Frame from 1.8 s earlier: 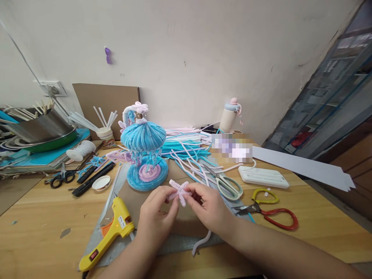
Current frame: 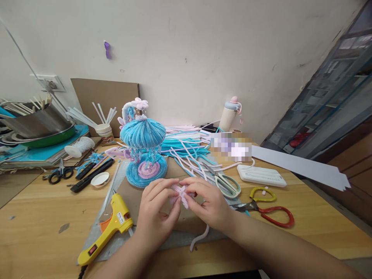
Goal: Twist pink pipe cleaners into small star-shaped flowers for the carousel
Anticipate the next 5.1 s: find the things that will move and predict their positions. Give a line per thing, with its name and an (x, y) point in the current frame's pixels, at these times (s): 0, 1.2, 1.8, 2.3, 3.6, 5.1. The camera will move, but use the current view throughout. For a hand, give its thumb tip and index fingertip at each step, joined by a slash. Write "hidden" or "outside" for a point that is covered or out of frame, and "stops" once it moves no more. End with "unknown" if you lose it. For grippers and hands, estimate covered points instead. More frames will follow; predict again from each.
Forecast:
left hand: (177, 200)/(181, 199) (179, 204)/(181, 206) unknown

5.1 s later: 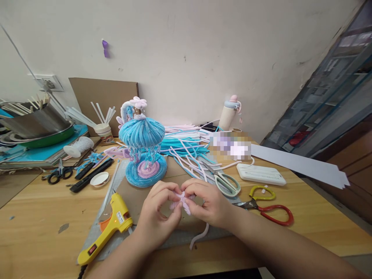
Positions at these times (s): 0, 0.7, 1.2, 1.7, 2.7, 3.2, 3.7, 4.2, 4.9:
pink pipe cleaner star flower: (183, 199) (181, 189) (180, 190) (181, 192) (180, 191) (180, 192) (182, 193) (182, 195) (182, 198)
left hand: (179, 203)/(181, 205) (177, 193)/(178, 192) (177, 188)/(176, 186) (181, 191)/(179, 192) (178, 192)/(176, 190) (181, 193)/(178, 190) (179, 195)/(179, 193) (181, 196)/(180, 194) (181, 196)/(180, 196)
right hand: (187, 203)/(185, 203) (189, 195)/(185, 192) (185, 186)/(188, 192) (183, 189)/(186, 192) (187, 193)/(182, 189) (188, 194)/(183, 193) (189, 195)/(183, 194) (190, 196)/(184, 197) (189, 197)/(184, 199)

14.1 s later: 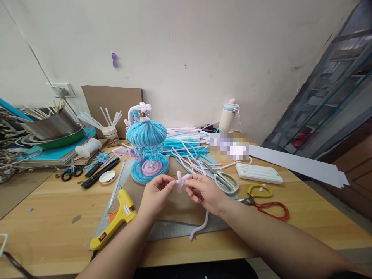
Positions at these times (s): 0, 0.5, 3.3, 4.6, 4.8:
left hand: (176, 181)/(174, 182) (173, 178)/(172, 173) (177, 181)/(176, 181) (180, 184)/(179, 185) (180, 184)/(179, 186)
right hand: (185, 181)/(184, 184) (188, 178)/(189, 178) (286, 180)/(289, 185) (194, 185)/(183, 185) (193, 186)/(183, 187)

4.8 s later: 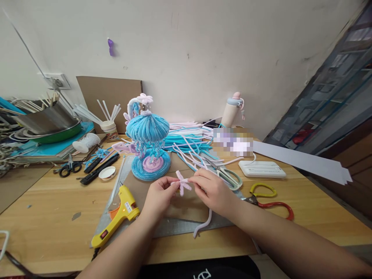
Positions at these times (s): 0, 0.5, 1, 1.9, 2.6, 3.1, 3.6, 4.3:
pink pipe cleaner star flower: (182, 182) (183, 183) (184, 184) (184, 186) (188, 188) stops
left hand: (183, 181)/(181, 183) (182, 183)/(181, 183) (183, 183)/(182, 184) (183, 185)/(183, 185) (184, 188)/(185, 189) (189, 188)/(186, 190) (186, 187)/(185, 186) (186, 189)/(185, 187)
right hand: (197, 184)/(187, 185) (194, 185)/(188, 186) (194, 185)/(192, 189) (193, 185)/(192, 189) (193, 179)/(196, 189) (192, 179)/(193, 183) (193, 180)/(193, 177) (194, 178)/(192, 180)

